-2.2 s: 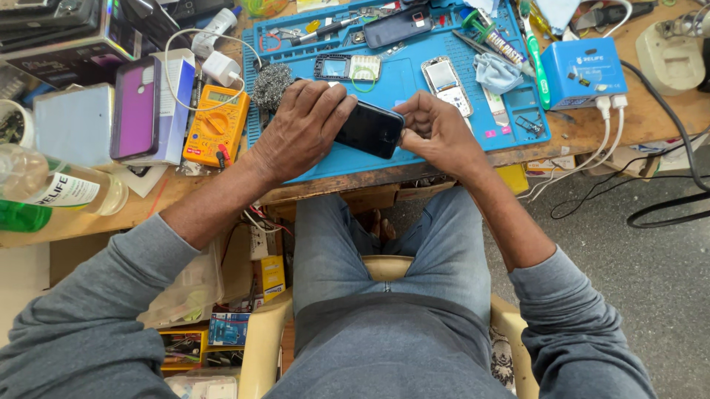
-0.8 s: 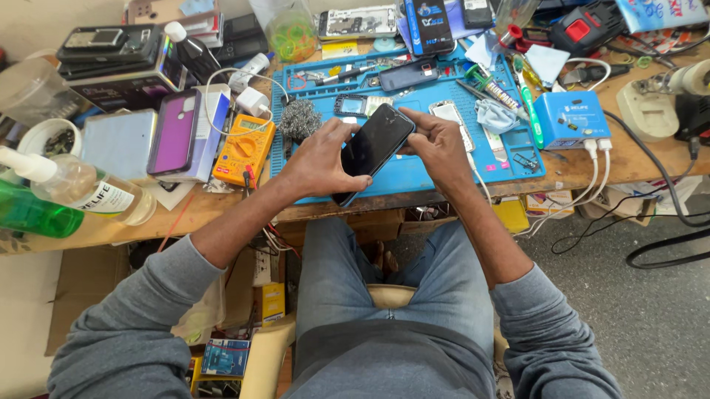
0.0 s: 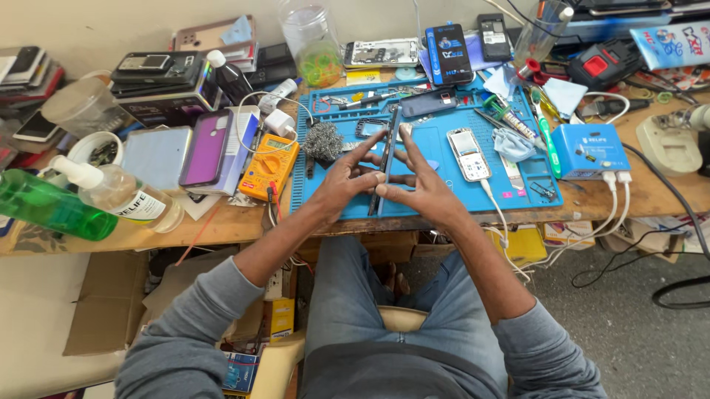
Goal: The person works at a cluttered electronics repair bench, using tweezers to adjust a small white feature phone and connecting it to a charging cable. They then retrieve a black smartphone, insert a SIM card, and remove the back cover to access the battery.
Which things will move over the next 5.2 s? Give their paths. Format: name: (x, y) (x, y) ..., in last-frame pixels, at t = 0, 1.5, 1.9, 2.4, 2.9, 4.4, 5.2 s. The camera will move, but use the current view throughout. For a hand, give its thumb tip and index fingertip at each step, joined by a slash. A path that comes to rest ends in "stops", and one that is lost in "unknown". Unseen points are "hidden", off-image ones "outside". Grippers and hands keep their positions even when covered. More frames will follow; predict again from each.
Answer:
black smartphone body: (382, 161) (369, 154) (352, 138) (389, 159) (395, 170) (385, 182) (365, 190)
blue smartphone back cover: (390, 161) (390, 144) (378, 138) (350, 181) (359, 195) (360, 224) (351, 230)
left hand: (377, 179)/(381, 134) (352, 151)/(381, 146) (350, 149)/(377, 136) (337, 162)/(372, 146) (320, 176)/(367, 152) (392, 201)/(397, 158) (365, 215)/(378, 183)
right hand: (381, 190)/(406, 128) (387, 160)/(396, 120) (369, 176)/(396, 116) (366, 216)/(363, 170) (418, 173)/(416, 156) (451, 187)/(452, 167) (532, 184)/(540, 165)

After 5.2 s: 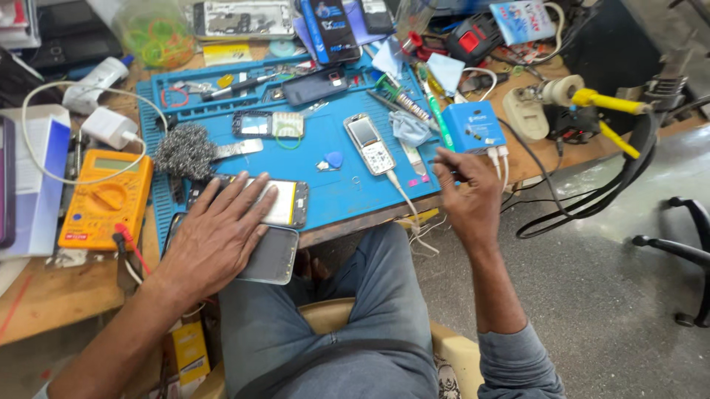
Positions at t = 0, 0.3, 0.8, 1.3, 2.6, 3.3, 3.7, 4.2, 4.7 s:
black smartphone body: (261, 201) (257, 199) (246, 203) (244, 205) (229, 171) (244, 169) (243, 170) (214, 172) (214, 172)
blue smartphone back cover: (253, 253) (258, 253) (248, 250) (245, 237) (219, 214) (215, 214) (215, 215) (235, 215) (235, 215)
black precision screwdriver: (238, 86) (238, 86) (238, 86) (238, 86) (291, 49) (324, 164) (314, 169) (299, 161) (299, 162)
left hand: (266, 231)/(275, 190) (260, 228)/(262, 183) (272, 299)/(284, 238) (272, 272)/(277, 229) (298, 236)/(288, 189) (296, 227)/(294, 195) (297, 225)/(295, 192) (303, 175)/(295, 123) (316, 180)/(299, 121)
right hand: (432, 167)/(436, 148) (440, 113)/(437, 101) (385, 131)/(379, 120) (316, 220)/(290, 176) (298, 66)/(293, 49) (324, 179)/(343, 136) (312, 185)/(327, 140) (298, 173)/(289, 133) (302, 165)/(291, 133)

